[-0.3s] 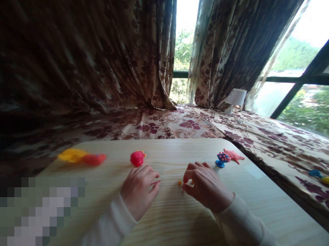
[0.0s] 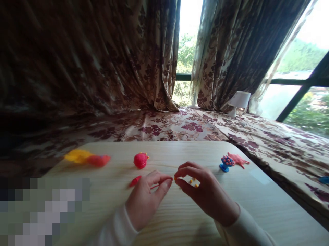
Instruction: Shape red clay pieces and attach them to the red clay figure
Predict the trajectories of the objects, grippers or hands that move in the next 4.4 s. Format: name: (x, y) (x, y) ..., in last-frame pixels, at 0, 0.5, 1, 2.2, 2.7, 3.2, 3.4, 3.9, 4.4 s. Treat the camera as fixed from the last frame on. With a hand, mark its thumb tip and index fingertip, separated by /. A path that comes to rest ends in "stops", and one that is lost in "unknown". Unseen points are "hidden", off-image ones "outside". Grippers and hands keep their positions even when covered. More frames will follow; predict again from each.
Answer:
thin red clay strip: (155, 187) hidden hidden (155, 188) (162, 180) (164, 183) (163, 180) (161, 182) (162, 183)
small yellow clay ball: (174, 179) (169, 177) (163, 176) (152, 168) (157, 176) (159, 178) (159, 177) (158, 180) (161, 181)
left hand: (170, 180)/(173, 187) (169, 176)/(170, 180) (164, 172)/(166, 173) (156, 170)/(157, 167) (163, 178)/(163, 176) (166, 180)/(164, 177) (164, 180)/(164, 178) (161, 182)/(165, 179) (165, 183)/(166, 181)
right hand: (179, 180)/(175, 182) (174, 182)/(167, 177) (173, 182)/(164, 181) (165, 185)/(162, 190) (168, 182)/(162, 183) (169, 183)/(165, 187) (173, 177)/(169, 180) (171, 177)/(165, 179) (168, 177)/(161, 179)

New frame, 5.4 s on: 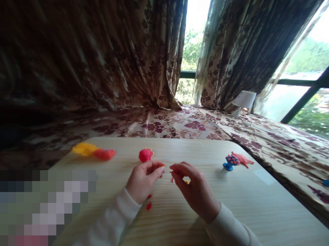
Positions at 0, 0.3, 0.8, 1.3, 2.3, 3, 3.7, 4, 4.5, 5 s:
small yellow clay ball: (163, 167) (167, 169) (168, 171) (169, 172) (169, 172) (169, 171) (170, 170) (169, 171) stops
left hand: (166, 168)/(166, 166) (169, 171)/(169, 168) (170, 171)/(172, 171) (171, 171)/(171, 171) (170, 170)/(172, 170) (170, 169)/(171, 169) (172, 171)/(169, 170) (172, 169)/(169, 169) (172, 170)/(172, 171) (172, 170)/(172, 173)

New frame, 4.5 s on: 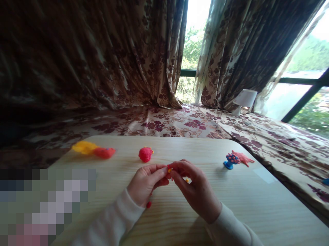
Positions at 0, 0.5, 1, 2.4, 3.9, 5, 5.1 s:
red clay figure: (145, 154) (145, 154) (145, 154) (164, 160) (167, 162) stops
left hand: (173, 169)/(172, 170) (172, 168)/(172, 171) (148, 152)/(141, 146) (163, 164)/(157, 147) (168, 168)/(161, 150) (165, 165)/(161, 150) (165, 167)/(161, 151)
right hand: (173, 173)/(168, 171) (172, 173)/(169, 173) (172, 171)/(170, 170) (172, 168)/(168, 167) (173, 165)/(171, 171) (176, 163)/(172, 169) (175, 163)/(172, 169)

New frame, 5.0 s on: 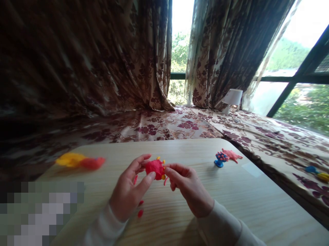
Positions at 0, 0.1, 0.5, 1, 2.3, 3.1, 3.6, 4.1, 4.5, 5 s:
red clay figure: (155, 169) (155, 169) (136, 163) (136, 167) stops
thin red clay strip: (166, 181) (166, 181) (166, 181) (166, 181) (161, 176) (159, 180) (161, 183) (160, 189) (157, 191) (157, 191)
small yellow clay ball: (163, 177) (163, 177) (146, 162) (144, 162) stops
left hand: (153, 171)/(150, 156) (153, 172)/(150, 156) (140, 162)/(136, 157) (137, 162)/(132, 165) (158, 176)/(162, 175) (163, 179)/(162, 182) (163, 181)/(162, 187) (158, 188)/(162, 191) (156, 179)/(161, 177) (163, 180)/(161, 176)
right hand: (164, 168)/(161, 174) (163, 168)/(161, 174) (165, 168)/(162, 164) (170, 165)/(165, 164) (166, 176)/(164, 180) (164, 180)/(158, 183) (170, 175)/(168, 179) (179, 178)/(179, 185) (176, 178)/(174, 183) (164, 179)/(159, 182)

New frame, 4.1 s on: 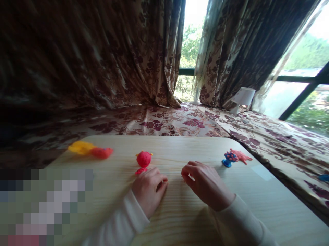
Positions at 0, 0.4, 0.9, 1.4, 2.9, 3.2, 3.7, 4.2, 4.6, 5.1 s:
left hand: (164, 182)/(168, 185) (164, 173)/(168, 171) (173, 174)/(169, 170) (172, 174)/(168, 170) (171, 172)/(167, 170) (170, 171)/(165, 165) (171, 170)/(167, 167) (171, 169)/(168, 168) (171, 170)/(168, 168) (173, 171)/(168, 168)
right hand: (186, 173)/(186, 180) (183, 173)/(182, 178) (172, 173)/(168, 176) (175, 171)/(170, 173) (174, 175)/(170, 176) (174, 172)/(170, 172) (173, 173)/(169, 173) (172, 173)/(169, 175) stops

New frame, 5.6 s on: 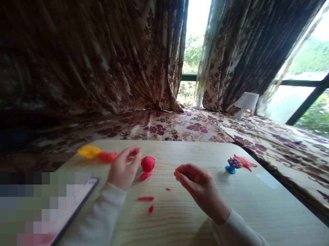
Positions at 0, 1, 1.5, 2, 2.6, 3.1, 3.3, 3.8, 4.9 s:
red clay figure: (148, 163) (149, 164) (152, 160) (167, 166) (169, 168) (169, 168) stops
small yellow clay ball: (156, 159) (156, 159) (159, 154) (176, 161) (179, 164) stops
left hand: (144, 152)/(140, 149) (149, 164)/(150, 157) (149, 160)/(149, 153) (161, 171)/(164, 159) (163, 173)/(166, 161) (162, 174)/(166, 162) (163, 174)/(166, 162) (163, 174)/(167, 162) (165, 177)/(169, 165)

